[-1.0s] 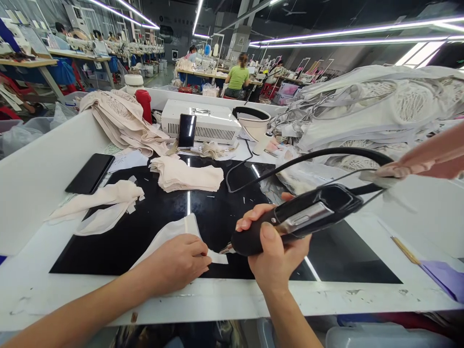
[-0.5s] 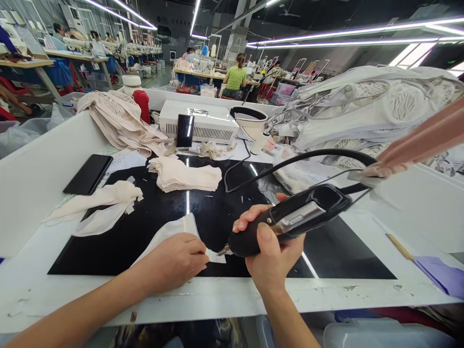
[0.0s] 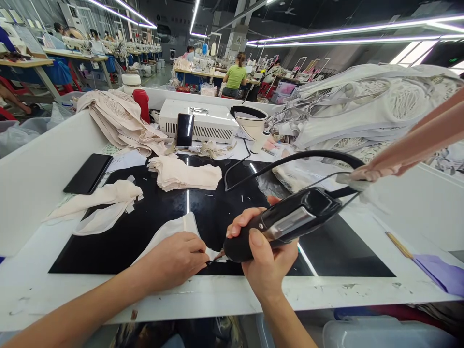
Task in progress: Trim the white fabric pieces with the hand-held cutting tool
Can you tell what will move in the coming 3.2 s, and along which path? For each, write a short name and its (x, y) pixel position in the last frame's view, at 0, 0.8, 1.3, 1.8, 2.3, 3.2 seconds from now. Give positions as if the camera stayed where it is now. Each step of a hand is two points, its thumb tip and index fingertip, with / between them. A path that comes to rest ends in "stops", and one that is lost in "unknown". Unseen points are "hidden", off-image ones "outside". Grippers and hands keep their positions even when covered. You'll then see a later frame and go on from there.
black hand-held cutting tool: (281, 222) (299, 213) (284, 206) (270, 198) (264, 199) (264, 210)
white fabric piece: (180, 235) (190, 239) (185, 263) (179, 266) stops
left hand: (208, 259)/(205, 265) (196, 240)/(196, 248) (194, 242)/(197, 245) (201, 252)/(218, 237) (199, 254)/(218, 237) (199, 261)/(221, 232)
right hand: (249, 223)/(271, 201) (266, 211)/(291, 195) (253, 206)/(270, 201) (243, 201)/(258, 189) (237, 204)/(253, 190) (235, 216)/(250, 198)

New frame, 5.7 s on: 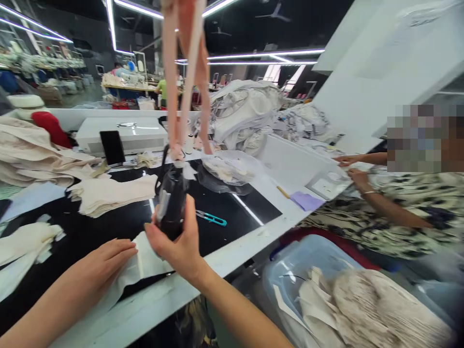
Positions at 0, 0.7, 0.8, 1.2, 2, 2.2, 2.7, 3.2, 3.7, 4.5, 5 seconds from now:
black hand-held cutting tool: (170, 203) (180, 209) (180, 209) (178, 209) (144, 185) (145, 185) (147, 185) (148, 191) (158, 192) (158, 199) (174, 200)
white fabric piece: (134, 268) (135, 272) (135, 273) (134, 277) (135, 278) (135, 279) (134, 280) (135, 278) (138, 277) (136, 279) (135, 275)
left hand: (114, 261)/(139, 254) (137, 242)/(154, 240) (137, 243)/(152, 242) (135, 248)/(148, 243) (138, 250)/(150, 246) (137, 251)/(149, 245) (136, 251)/(149, 249) (132, 254)/(148, 250) (144, 259)/(154, 256) (140, 264)/(154, 262) (142, 263)/(153, 260)
right hand: (144, 226)/(166, 201) (168, 223)/(184, 205) (170, 223)/(185, 207) (173, 223)/(189, 197) (145, 196)/(160, 176) (145, 195)/(160, 177) (146, 198)/(162, 177) (147, 202)/(162, 184) (154, 203)/(172, 182) (153, 209)/(172, 186) (167, 210)/(184, 191)

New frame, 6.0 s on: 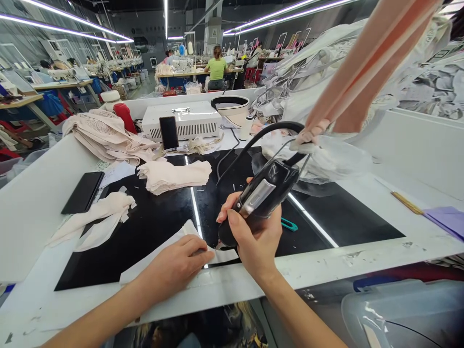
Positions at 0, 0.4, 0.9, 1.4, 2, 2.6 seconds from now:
black hand-held cutting tool: (257, 199) (246, 198) (265, 184) (277, 147) stops
white fabric piece: (178, 248) (176, 249) (199, 256) (167, 258) (190, 236) (176, 171)
left hand: (201, 260)/(213, 259) (200, 259)/(214, 258) (204, 243)/(206, 244) (189, 215)/(190, 219) (189, 195)/(189, 190) (159, 156)/(159, 155)
right hand: (225, 207)/(246, 192) (218, 204)/(240, 188) (233, 196)/(248, 185) (236, 249)/(230, 247) (189, 235)/(185, 231) (199, 158)/(198, 161)

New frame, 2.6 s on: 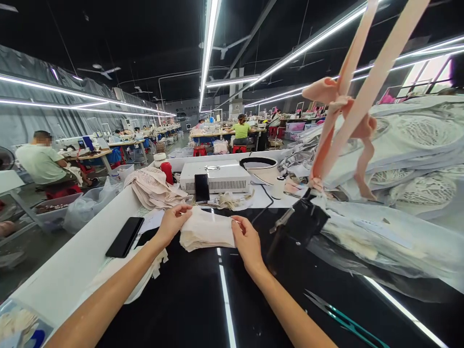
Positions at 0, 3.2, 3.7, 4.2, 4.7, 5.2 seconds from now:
white fabric piece: (141, 276) (134, 274) (134, 289) outside outside outside
left hand: (193, 212)/(192, 209) (138, 243)/(141, 246) (149, 277)/(140, 282) outside/(175, 337) outside outside

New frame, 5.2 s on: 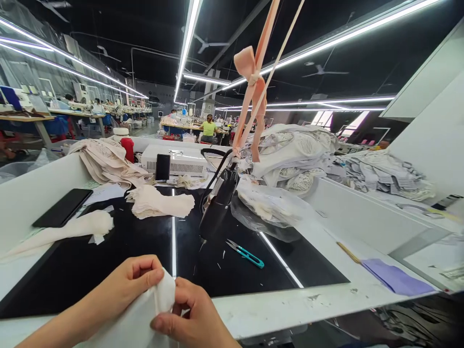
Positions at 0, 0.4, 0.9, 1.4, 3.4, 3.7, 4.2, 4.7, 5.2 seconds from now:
black hand-held cutting tool: (220, 201) (220, 201) (220, 201) (220, 201) (220, 201) (222, 190) (207, 192) stops
white fabric piece: (149, 311) (147, 307) (145, 303) (140, 290) (147, 277) (147, 279) (145, 283) stops
left hand: (169, 270)/(154, 289) (169, 274)/(159, 282) (161, 261)/(148, 279) (156, 245)/(150, 261) (173, 270)/(173, 277) (177, 265)/(174, 276) (178, 269)/(177, 277) (173, 270)/(177, 278) (171, 271)/(176, 281)
right hand: (145, 331)/(151, 321) (155, 304)/(149, 299) (150, 296)/(151, 300) (148, 301)/(166, 321) unknown

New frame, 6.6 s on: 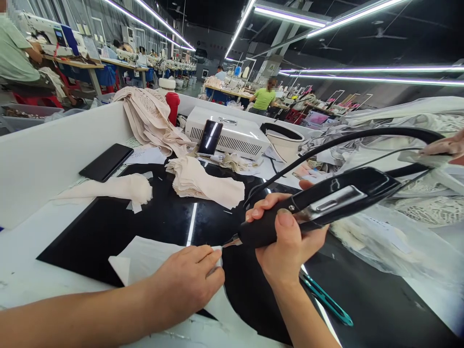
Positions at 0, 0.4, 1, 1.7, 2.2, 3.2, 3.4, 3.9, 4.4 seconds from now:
black hand-held cutting tool: (316, 206) (316, 205) (316, 204) (306, 205) (297, 205) (396, 266) (378, 264) (373, 259) (370, 259)
white fabric piece: (170, 273) (170, 273) (171, 274) (168, 273) (167, 272) (160, 258) (159, 255) stops
left hand: (211, 269)/(215, 274) (210, 266)/(215, 271) (211, 266)/(217, 270) (211, 268)/(218, 265) (211, 266)/(216, 266) (225, 292)/(229, 285) (232, 317)/(235, 297) (223, 312)/(226, 287) (221, 311)/(225, 285)
right hand: (275, 203)/(298, 188) (275, 202)/(299, 184) (275, 202)/(300, 182) (266, 202)/(292, 184) (260, 203)/(285, 183) (335, 258)/(368, 232) (326, 258)/(353, 238) (323, 258)/(351, 232) (319, 255)/(341, 233)

